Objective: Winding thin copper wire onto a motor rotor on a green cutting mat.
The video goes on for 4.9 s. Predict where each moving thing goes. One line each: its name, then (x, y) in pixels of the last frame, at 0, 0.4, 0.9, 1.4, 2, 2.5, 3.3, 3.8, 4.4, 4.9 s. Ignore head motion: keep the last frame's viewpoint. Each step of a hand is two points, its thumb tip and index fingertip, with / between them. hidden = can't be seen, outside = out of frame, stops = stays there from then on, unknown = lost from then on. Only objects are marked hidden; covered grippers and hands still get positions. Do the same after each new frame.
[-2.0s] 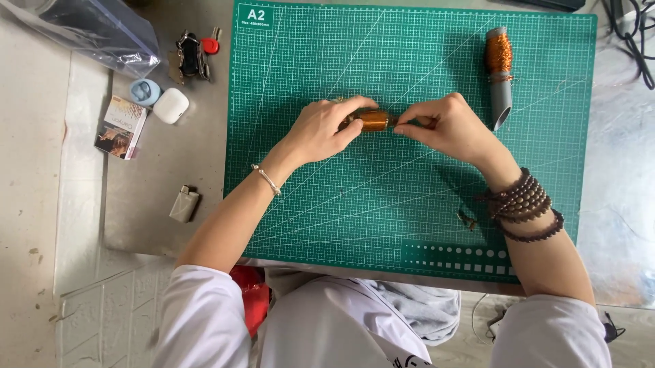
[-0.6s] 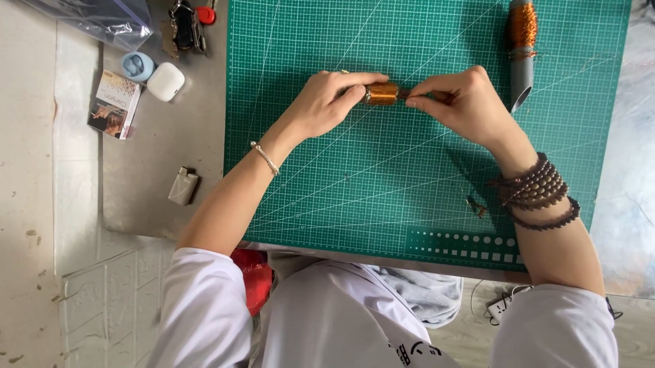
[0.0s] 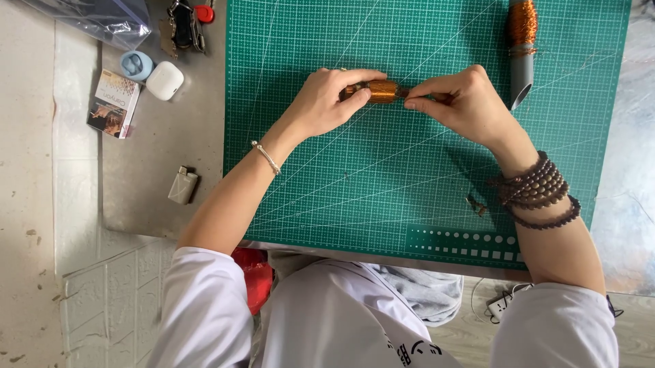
copper-wound motor rotor: (383, 92) (382, 92) (382, 96) (383, 99) (384, 103) (385, 103) (385, 102) (386, 101) (388, 106) (387, 107)
left hand: (370, 92)/(384, 78) (364, 89)/(378, 83) (368, 97)/(374, 91) (371, 106)/(374, 94) (368, 117)/(375, 100) (369, 118)/(374, 100) (369, 96)/(390, 104) (375, 103)/(389, 103) (374, 114)/(391, 103) (375, 115)/(391, 104)
right hand: (408, 104)/(406, 99) (409, 102)/(407, 98) (410, 102)/(406, 100) (410, 102)/(406, 100) (408, 105)/(403, 103) (410, 104)/(405, 101) (411, 100)/(408, 94) (411, 101)/(410, 96) (410, 107)/(406, 101) (393, 109)/(395, 113)

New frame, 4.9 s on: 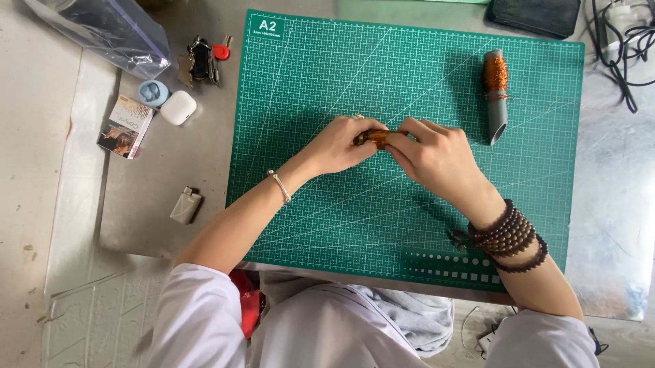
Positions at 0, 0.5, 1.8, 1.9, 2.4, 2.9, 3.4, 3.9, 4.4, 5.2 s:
copper-wound motor rotor: (384, 139) (384, 146) (411, 175) (401, 157) (384, 123) (385, 125) (395, 150) (398, 155) (385, 130) (384, 132)
left hand: (372, 145)/(387, 136) (372, 152)/(384, 138) (386, 184)/(396, 152) (380, 165)/(388, 131) (367, 126)/(368, 115) (375, 135)/(370, 117) (382, 158)/(381, 137) (380, 167)/(387, 141) (369, 147)/(369, 119) (370, 142)/(387, 121)
right hand: (390, 141)/(391, 144) (387, 138)/(385, 144) (404, 147)/(400, 145) (399, 145)/(397, 144) (377, 146)/(374, 142) (380, 148)/(379, 153) (408, 109)/(406, 108) (390, 125)/(384, 126) (375, 154)/(383, 175) (380, 159)/(377, 167)

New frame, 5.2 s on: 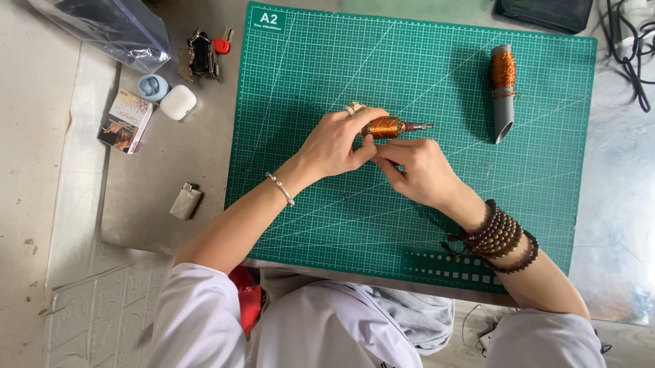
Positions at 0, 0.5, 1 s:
right hand: (381, 155)/(377, 163) (392, 146)/(387, 153) (388, 152)/(384, 162)

